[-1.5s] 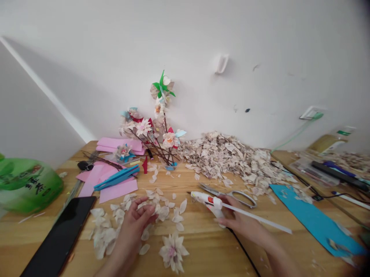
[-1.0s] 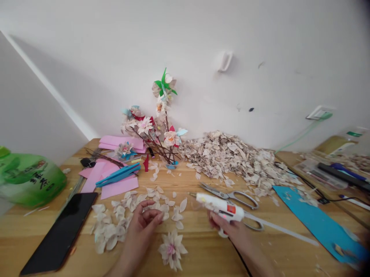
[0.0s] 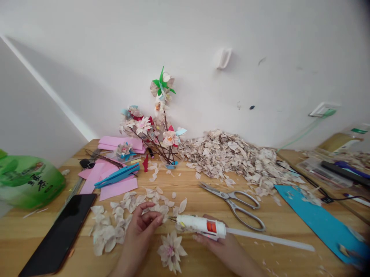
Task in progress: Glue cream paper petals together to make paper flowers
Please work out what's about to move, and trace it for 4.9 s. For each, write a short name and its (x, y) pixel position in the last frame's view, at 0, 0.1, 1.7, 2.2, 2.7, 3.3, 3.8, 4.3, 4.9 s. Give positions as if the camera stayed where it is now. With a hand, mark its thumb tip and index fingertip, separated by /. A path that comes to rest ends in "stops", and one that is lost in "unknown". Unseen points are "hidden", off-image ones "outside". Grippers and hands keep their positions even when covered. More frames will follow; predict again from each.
white hot glue gun: (203, 226) (203, 226) (206, 214) (212, 199) stops
cream paper flower with pink center: (171, 251) (171, 251) (171, 251) (171, 251) (171, 251) (175, 233) (184, 222) (183, 228) (181, 239)
cream paper petal: (165, 218) (166, 218) (166, 219) (160, 216) (158, 215) (150, 211) (154, 213) (153, 212) (160, 224)
left hand: (162, 214)/(154, 205) (163, 214)/(154, 206) (161, 214)/(155, 207) (156, 212)/(150, 205) (152, 212)/(147, 205) (146, 210)/(139, 202) (150, 214)/(144, 205) (148, 211)/(143, 202) (155, 224)/(151, 207)
right hand: (195, 236)/(197, 227) (194, 236)/(197, 230) (200, 218)/(202, 219) (213, 213)/(219, 203) (175, 252)/(174, 233) (178, 233)/(188, 217) (184, 224)/(197, 209) (182, 226)/(198, 202) (179, 239)/(193, 206)

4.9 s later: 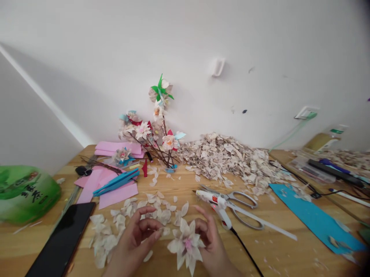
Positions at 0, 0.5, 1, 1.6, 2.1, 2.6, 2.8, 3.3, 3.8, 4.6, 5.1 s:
cream paper flower with pink center: (187, 244) (205, 233) (205, 242) (189, 240) (189, 234) (187, 240) (186, 250) (184, 243) (185, 250) (191, 226) (196, 213)
cream paper petal: (165, 230) (170, 232) (176, 238) (156, 214) (158, 214) (155, 211) (155, 214) (158, 219) (155, 210) (159, 212) (170, 220)
left hand: (161, 230)/(155, 213) (167, 229)/(161, 215) (173, 236)/(165, 215) (154, 211)/(145, 199) (156, 211)/(146, 199) (151, 209)/(142, 198) (152, 213)/(140, 197) (154, 220)/(144, 202) (153, 211)/(145, 200) (157, 212)/(148, 203) (167, 219)/(158, 211)
right hand: (185, 243)/(196, 209) (204, 235)/(185, 213) (199, 238)/(191, 203) (188, 239)/(198, 203) (184, 237)/(193, 212) (187, 239)/(197, 217) (189, 244)/(192, 223) (194, 241)/(182, 230) (186, 240)/(190, 218) (184, 237)/(188, 226) (190, 222)/(191, 220)

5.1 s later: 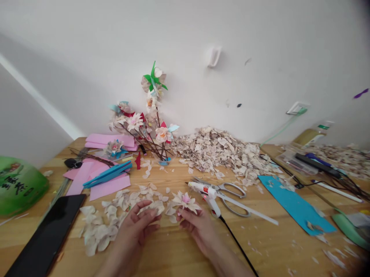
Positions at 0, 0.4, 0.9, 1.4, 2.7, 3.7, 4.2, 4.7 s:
cream paper flower with pink center: (186, 202) (188, 200) (187, 206) (188, 206) (179, 206) (175, 209) (178, 206) (178, 209)
cream paper petal: (160, 209) (171, 209) (177, 212) (178, 213) hidden hidden hidden hidden
left hand: (157, 208)/(149, 201) (168, 209)/(161, 203) (175, 209)/(164, 203) (177, 208)/(165, 204) (177, 210)/(153, 190) (173, 209)/(152, 188) (171, 210)/(155, 190) (169, 215)/(167, 200)
right hand: (180, 210)/(181, 209) (181, 206)/(184, 207) (182, 212)/(183, 204) (184, 213)/(185, 204) (176, 217)/(179, 220) (174, 222)/(179, 223) (177, 217)/(182, 220) (174, 226)/(178, 224)

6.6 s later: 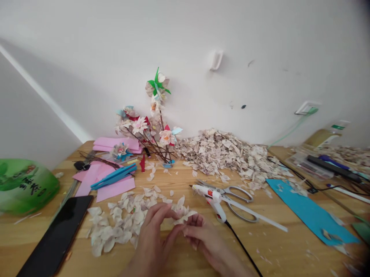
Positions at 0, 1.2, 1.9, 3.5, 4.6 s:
cream paper flower with pink center: (181, 212) (179, 227) (163, 248) outside outside
left hand: (175, 222)/(173, 205) (161, 213)/(163, 215) (161, 228)/(157, 222) (93, 190)/(69, 184) (88, 189)/(71, 181)
right hand: (180, 229)/(184, 227) (177, 226)/(180, 228) (191, 214)/(188, 209) (183, 214)/(188, 225) (128, 236)/(119, 225)

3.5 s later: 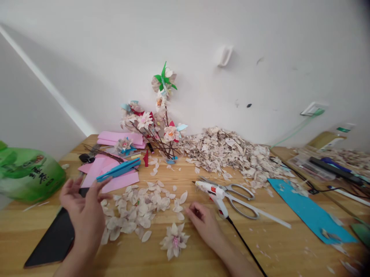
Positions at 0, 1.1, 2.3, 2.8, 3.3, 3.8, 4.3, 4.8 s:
cream paper petal: hidden hidden hidden hidden hidden (155, 196) (156, 198) (157, 204)
left hand: (100, 181)/(77, 174) (95, 180)/(78, 171) (173, 233)/(176, 211) (137, 192)/(145, 187) (132, 187)/(126, 183) (152, 194)/(156, 199) (155, 201)/(150, 190) (155, 199)/(152, 192)
right hand: (186, 208)/(190, 218) (134, 226)/(125, 216) (197, 131)/(192, 141) (164, 180)/(162, 170) (156, 176)/(157, 172) (157, 194)/(162, 181) (164, 195)/(163, 191) (160, 198)/(168, 192)

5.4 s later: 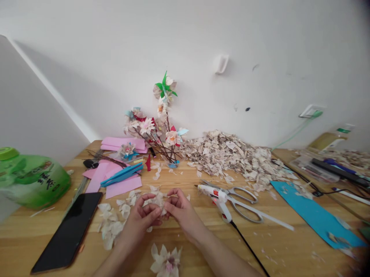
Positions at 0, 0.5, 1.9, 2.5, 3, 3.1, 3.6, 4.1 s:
white hot glue gun: (215, 194) (215, 194) (200, 215) stops
right hand: (163, 203)/(168, 197) (226, 247)/(223, 246) (193, 225)/(192, 226) (193, 224)/(192, 226) (192, 225)/(191, 226) (193, 225)/(192, 223) (194, 225)/(192, 218) (194, 224)/(193, 223)

